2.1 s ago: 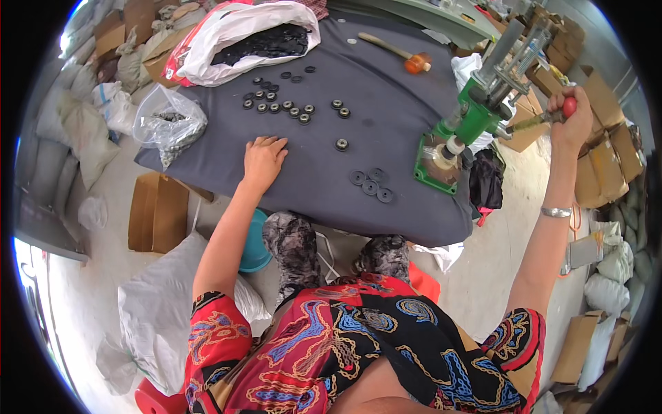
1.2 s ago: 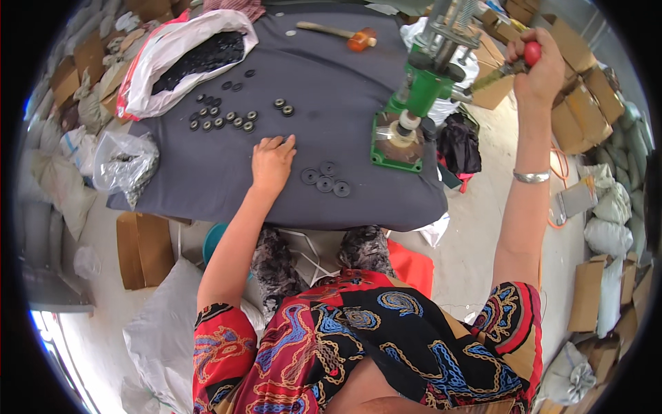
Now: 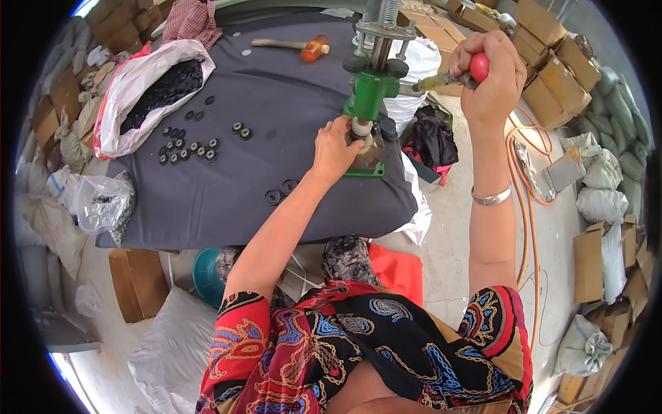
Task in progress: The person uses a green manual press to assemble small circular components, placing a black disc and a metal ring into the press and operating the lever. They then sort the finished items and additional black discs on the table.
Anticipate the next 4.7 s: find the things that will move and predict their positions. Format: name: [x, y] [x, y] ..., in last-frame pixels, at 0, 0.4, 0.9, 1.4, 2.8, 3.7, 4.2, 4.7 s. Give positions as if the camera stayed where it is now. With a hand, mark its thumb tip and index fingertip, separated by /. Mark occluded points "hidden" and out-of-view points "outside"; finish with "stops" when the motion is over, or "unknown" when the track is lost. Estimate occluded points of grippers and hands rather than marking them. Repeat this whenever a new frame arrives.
press lever with red knob: [449, 78] [425, 144] [439, 91] [453, 66] [452, 61] [456, 61] [450, 52] [450, 54]
black wheel with metal ring: [194, 146] [194, 146] [194, 146] [194, 146] [194, 146] [175, 179] [253, 155] [353, 135]
left hand: [358, 143]/[350, 118] [356, 144]/[348, 119] [236, 151]/[225, 136] [251, 155]/[236, 139] [168, 179]/[165, 175] [180, 179]/[177, 172] [200, 168]/[194, 159] [353, 145]/[347, 118]
right hand: [490, 40]/[470, 53] [432, 185]/[427, 183] [498, 66]/[483, 83] [495, 14]/[486, 29] [493, 8]/[479, 20] [491, 8]/[483, 17] [483, 1]/[466, 11] [487, 4]/[470, 14]

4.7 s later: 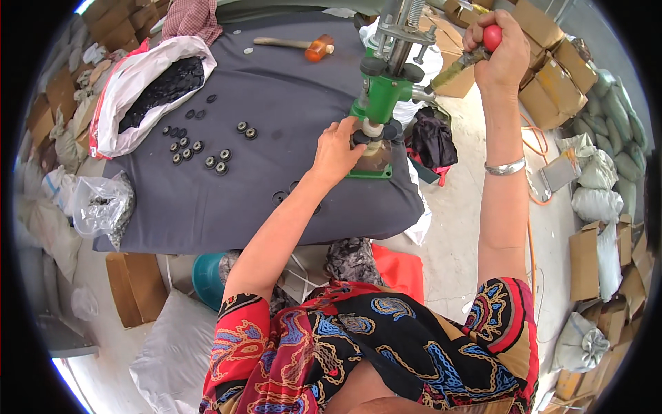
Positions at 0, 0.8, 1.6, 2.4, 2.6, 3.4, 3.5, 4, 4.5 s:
press lever with red knob: [463, 61] [437, 145] [466, 68] [484, 68] [476, 65] [464, 62] [462, 60] [474, 71] [463, 65]
black wheel with metal ring: [167, 129] [167, 129] [167, 129] [172, 165] [174, 175] [249, 191] stops
small black disc: [201, 114] [201, 114] [201, 114] [201, 114] [201, 114] [201, 114] [201, 114] [191, 131] [181, 152]
left hand: [360, 147]/[354, 119] [339, 149]/[332, 122] [164, 148]/[168, 137] [159, 155]/[159, 147] [172, 179]/[173, 171] [206, 173]/[206, 161] [193, 163]/[192, 152] [207, 119]/[209, 116] [188, 153]/[186, 142]
right hand: [501, 15]/[484, 23] [444, 192]/[442, 191] [507, 20]/[497, 31] [525, 25]/[513, 31] [514, 20]/[504, 28] [499, 10]/[486, 18] [497, 11]/[482, 20] [518, 27]/[507, 37] [505, 17]/[491, 26]

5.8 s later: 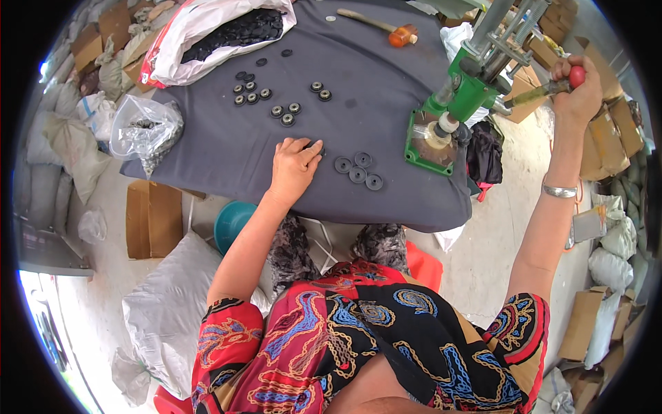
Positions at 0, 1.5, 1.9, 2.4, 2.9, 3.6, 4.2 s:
press lever with red knob: [544, 90] [543, 89] [543, 109] [512, 160] [546, 90] [552, 96] [541, 86]
black wheel with metal ring: [318, 151] [433, 131] [436, 129] hidden hidden hidden hidden
left hand: [317, 158]/[321, 143] [428, 141]/[430, 112] [437, 138]/[434, 108] [402, 125]/[407, 102] [268, 69]/[272, 60] [280, 65]/[283, 57] [293, 130]/[292, 122]
right hand: [582, 57]/[570, 59] [583, 59]/[568, 59] [588, 93]/[571, 96] [512, 198]/[508, 197] [585, 57]/[573, 64] [592, 67]/[582, 72] [578, 50]/[565, 54]

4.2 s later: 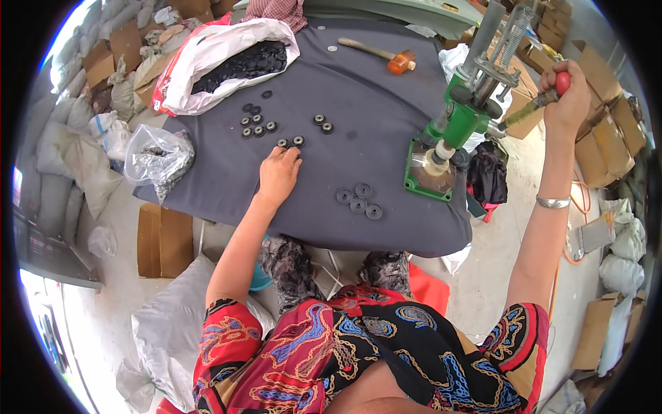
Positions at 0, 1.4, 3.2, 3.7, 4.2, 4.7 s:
press lever with red knob: [534, 105] [536, 104] [503, 186] [535, 123] [546, 118] [539, 113]
small black disc: [255, 110] [255, 110] [255, 110] [257, 123] [259, 139] [261, 155]
left hand: [299, 161]/[298, 154] [301, 162]/[301, 148] [421, 160]/[420, 132] [258, 109]/[258, 104] [260, 110]/[257, 105] [265, 153]/[262, 143]
right hand: [568, 61]/[556, 68] [570, 62]/[559, 66] [500, 227]/[497, 225] [583, 97]/[570, 106] [588, 86]/[577, 93] [579, 76]/[566, 81]

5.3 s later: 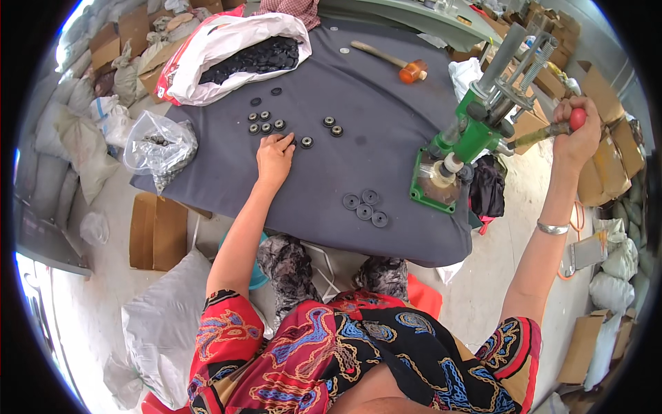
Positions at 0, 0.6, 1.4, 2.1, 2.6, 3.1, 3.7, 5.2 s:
press lever with red knob: [546, 131] [544, 128] [544, 140] [519, 190] [550, 142] [546, 137] stops
black wheel with metal ring: [291, 141] [357, 150] [441, 167] hidden hidden hidden hidden hidden
black wheel with metal ring: [306, 142] [306, 142] [306, 142] [306, 142] [306, 142] [306, 142] [306, 142] [440, 170]
small black disc: [255, 101] [255, 101] [255, 101] [255, 101] [255, 101] [250, 112] [279, 157] hidden
left hand: [291, 147]/[290, 136] [295, 147]/[293, 134] [437, 176]/[438, 146] [379, 143]/[381, 124] [257, 104]/[259, 96] [259, 116]/[256, 107] [289, 155]/[287, 145] [437, 178]/[439, 156]
right hand: [585, 99]/[572, 100] [581, 99]/[569, 99] [585, 115]/[567, 116] [537, 224]/[526, 222] [593, 116]/[583, 124] [590, 112]/[578, 118] [586, 103]/[570, 104] [585, 108]/[568, 109]

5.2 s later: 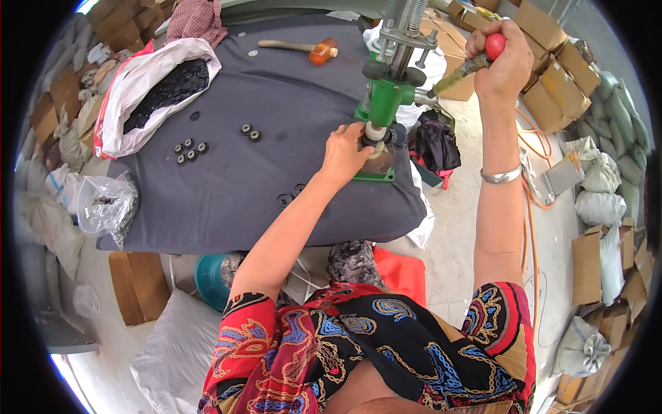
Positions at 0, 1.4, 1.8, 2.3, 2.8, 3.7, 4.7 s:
black wheel with metal ring: [254, 136] [254, 136] [254, 136] [254, 136] [254, 136] hidden [365, 139]
left hand: [369, 149]/[365, 127] [198, 117]/[199, 112] [212, 122]/[211, 117] [239, 173]/[235, 160] [256, 140]/[254, 128] [263, 140]/[259, 130] [364, 149]/[361, 120]
right hand: [507, 27]/[486, 34] [510, 18]/[495, 28] [509, 17]/[493, 25] [497, 7]/[481, 15] [496, 7]/[479, 14] [501, 7]/[484, 12] [498, 5]/[480, 17]

